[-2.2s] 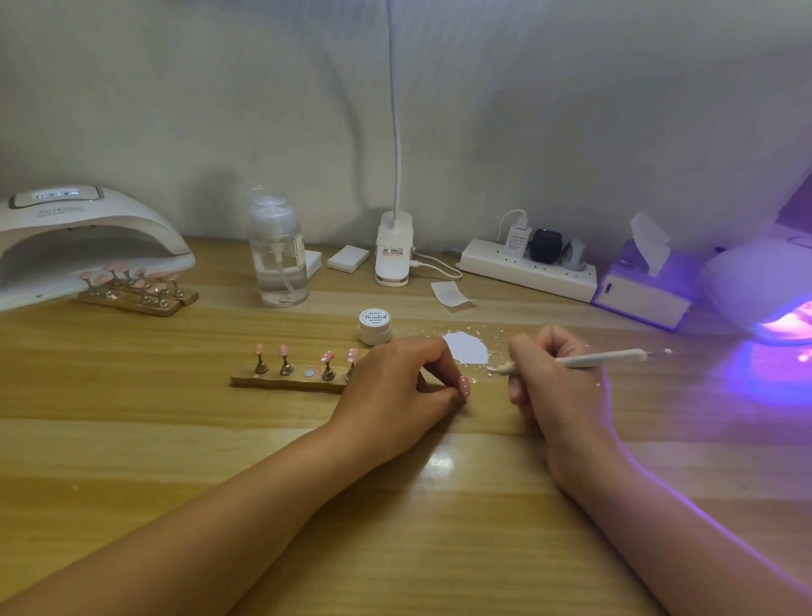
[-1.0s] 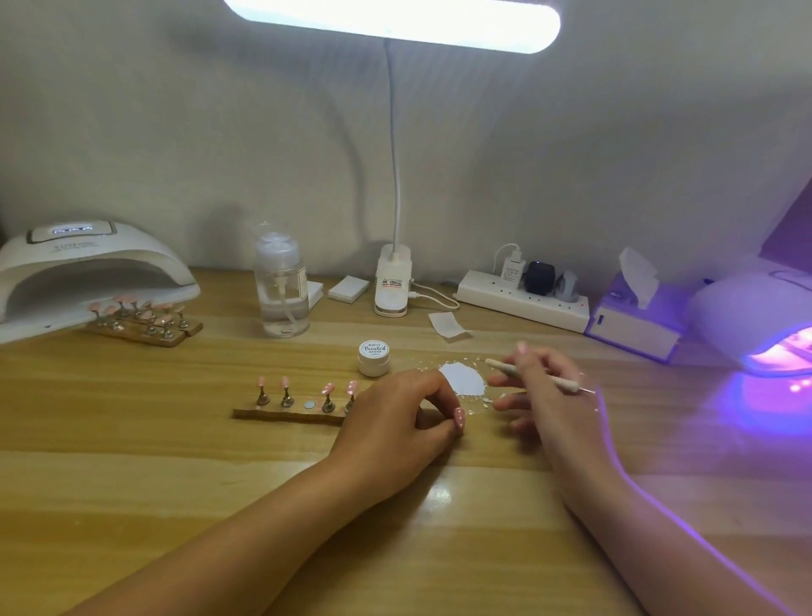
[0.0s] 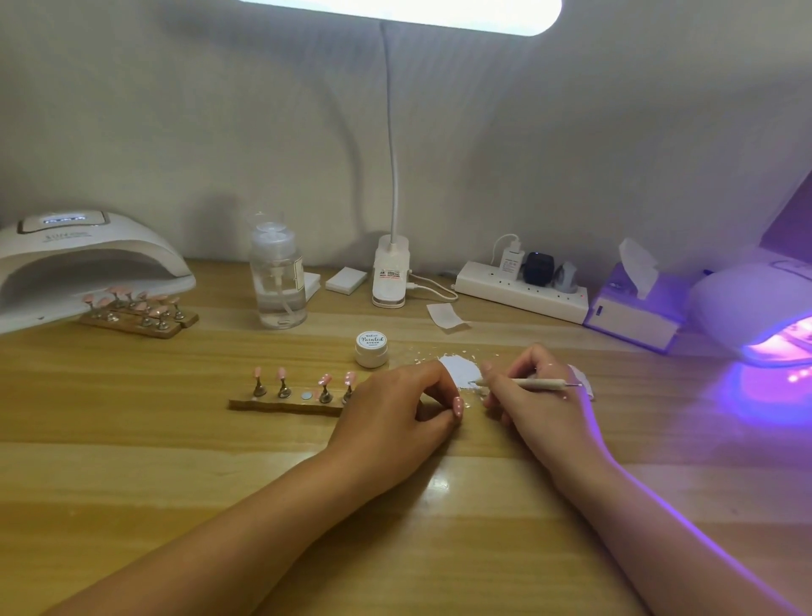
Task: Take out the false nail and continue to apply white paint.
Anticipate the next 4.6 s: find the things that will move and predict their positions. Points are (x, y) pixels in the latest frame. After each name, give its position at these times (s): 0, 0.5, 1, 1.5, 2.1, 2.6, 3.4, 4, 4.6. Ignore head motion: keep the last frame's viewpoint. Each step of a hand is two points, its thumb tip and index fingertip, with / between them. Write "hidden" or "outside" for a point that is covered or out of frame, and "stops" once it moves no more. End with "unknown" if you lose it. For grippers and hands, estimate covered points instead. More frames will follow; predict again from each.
white dotting tool: (527, 384) (554, 388) (535, 426) (536, 425) (534, 380) (529, 382) (548, 372) (541, 388) (540, 388)
pink false nail on metal stand: (457, 406) (455, 400) (449, 385) (451, 392) (456, 403) stops
left hand: (459, 411)/(458, 411) (459, 401)/(455, 403) (457, 391)/(449, 392) (457, 392)/(454, 393) (456, 405)/(459, 407) (456, 406)/(459, 408) stops
right hand: (484, 361)/(503, 384) (529, 327)/(501, 354) (509, 351)/(484, 388) (509, 349)/(485, 383) (492, 358)/(508, 380) (491, 360)/(505, 378) (483, 346)/(496, 365) (479, 383)/(494, 393) (479, 383)/(497, 395)

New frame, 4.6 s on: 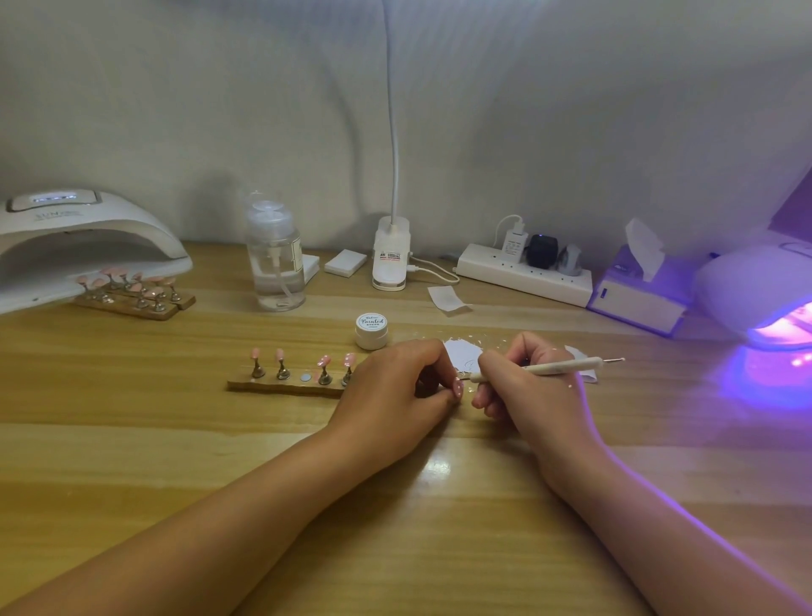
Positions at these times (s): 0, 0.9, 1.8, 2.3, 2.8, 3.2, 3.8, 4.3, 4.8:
white dotting tool: (543, 370) (522, 361) (550, 370) (545, 370) (546, 370) (553, 368) (563, 369) (547, 370) (544, 371)
right hand: (481, 365)/(500, 376) (488, 341)/(502, 359) (491, 362)/(515, 375) (485, 365)/(506, 379) (487, 364)/(506, 378) (495, 352)/(515, 370) (501, 318)/(520, 343) (488, 361)/(512, 378) (484, 363)/(506, 378)

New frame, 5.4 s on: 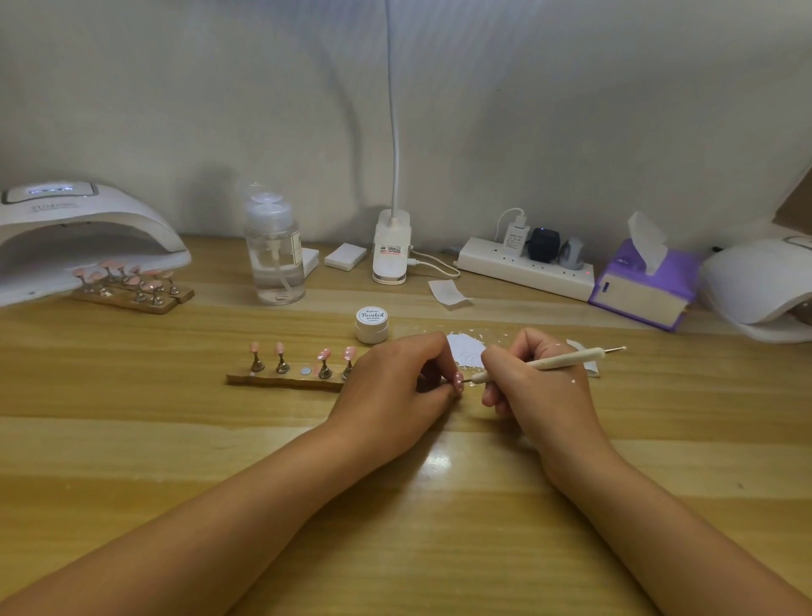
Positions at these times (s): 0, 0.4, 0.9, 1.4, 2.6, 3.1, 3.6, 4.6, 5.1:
white dotting tool: (544, 365) (582, 365) (532, 358) (569, 356) (547, 365) (546, 364) (545, 364) (558, 358) (558, 362)
pink false nail on metal stand: (458, 382) (457, 382) (457, 380) (456, 379) (457, 379) (457, 380) (457, 381) (473, 362) (293, 280)
left hand: (458, 384)/(459, 385) (457, 385)/(462, 386) (459, 384)/(458, 386) (456, 383)/(458, 384) (456, 385)/(456, 384) (456, 384)/(456, 385) (455, 384)/(457, 385) (479, 369)/(476, 363) (307, 295)/(304, 286)
right hand: (486, 357)/(505, 374) (522, 301)/(525, 329) (494, 346)/(506, 354) (493, 320)/(500, 339) (484, 363)/(508, 376) (483, 360)/(503, 370) (484, 361)/(501, 371) (521, 316)/(526, 321) (510, 323)/(513, 331)

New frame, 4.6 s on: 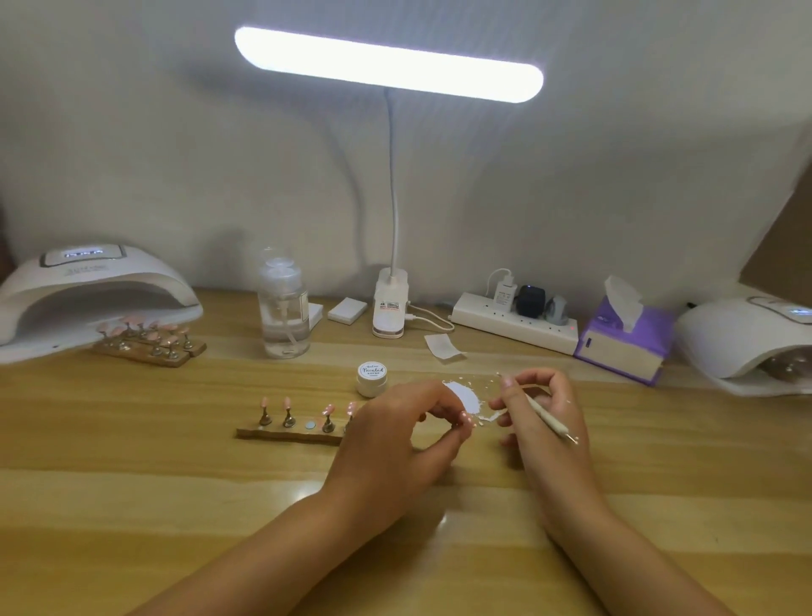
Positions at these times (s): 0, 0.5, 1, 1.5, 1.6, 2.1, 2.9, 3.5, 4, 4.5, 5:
white dotting tool: (543, 414) (543, 418) (544, 420) (540, 419) (541, 419) (507, 385) (561, 407) (505, 413) (512, 411) (520, 402) (512, 410)
pink false nail on metal stand: (464, 419) (304, 343) (300, 411) (304, 415) stops
pink false nail on metal stand: (288, 411) (288, 411) hidden hidden hidden (265, 404) (292, 351) (454, 424) (455, 427) (461, 428) (459, 434)
left hand: (470, 425)/(467, 420) (316, 357)/(313, 348) (311, 420)/(309, 409) (314, 426)/(313, 414) (314, 428)/(311, 414) (293, 427)/(291, 411) (292, 362)/(286, 354) (467, 421)/(470, 417) (455, 426)/(452, 428) (456, 422)/(456, 421) (455, 429)/(450, 428)
right hand: (508, 374)/(513, 379) (498, 381)/(501, 388) (495, 387)/(495, 396) (493, 385)/(493, 396) (491, 385)/(493, 396) (500, 383)/(493, 369) (535, 359)/(536, 392) (478, 401)/(482, 409) (486, 397)/(490, 405) (480, 394)/(490, 402) (478, 398)/(484, 410)

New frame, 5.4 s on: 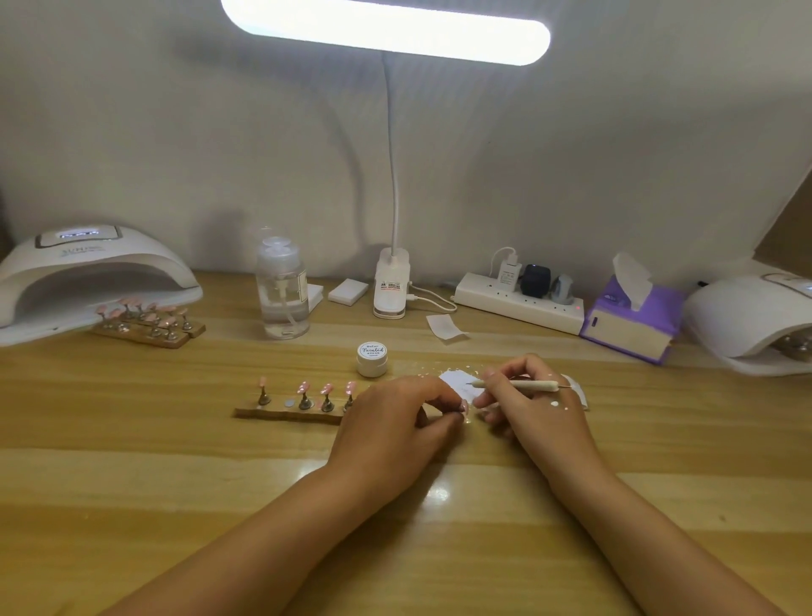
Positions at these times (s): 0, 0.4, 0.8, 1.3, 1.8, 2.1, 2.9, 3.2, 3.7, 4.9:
white dotting tool: (518, 385) (552, 380) (544, 391) (547, 395) (549, 395) (542, 396) stops
right hand: (484, 369)/(491, 385) (507, 345)/(501, 366) (484, 359)/(496, 377) (490, 378)/(508, 396) (492, 378)/(513, 395) (485, 385)/(507, 402) (481, 385)/(503, 400) (490, 385)/(512, 408) stops

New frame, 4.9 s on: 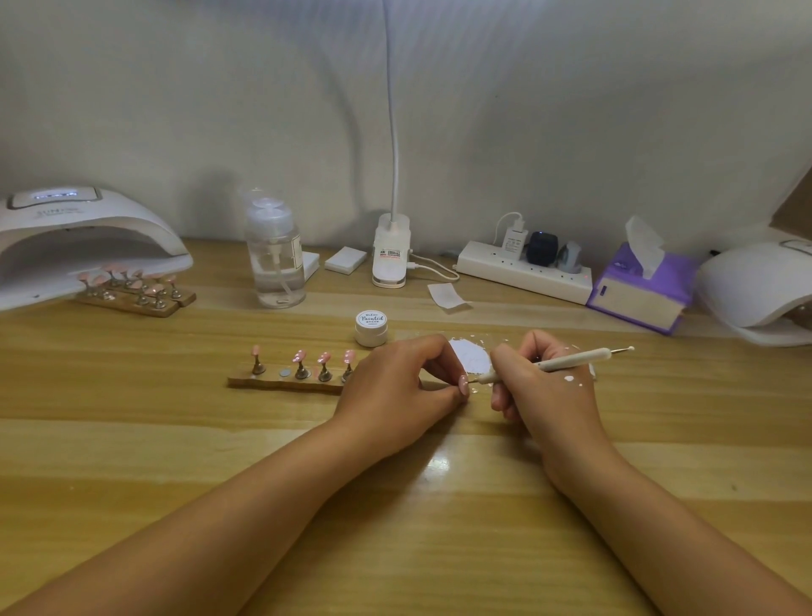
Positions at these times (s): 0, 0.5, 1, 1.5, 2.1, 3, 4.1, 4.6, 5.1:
white dotting tool: (552, 365) (552, 364) (549, 365) (549, 365) (542, 317) (554, 341) (572, 353) (554, 363) (548, 364)
right hand: (493, 357)/(517, 376) (496, 356)/(523, 375) (493, 360)/(515, 380) (492, 361)/(514, 381) (521, 316)/(522, 302) (554, 314)/(548, 335) (510, 328)/(525, 345) (490, 352)/(509, 364) (486, 356)/(506, 368)

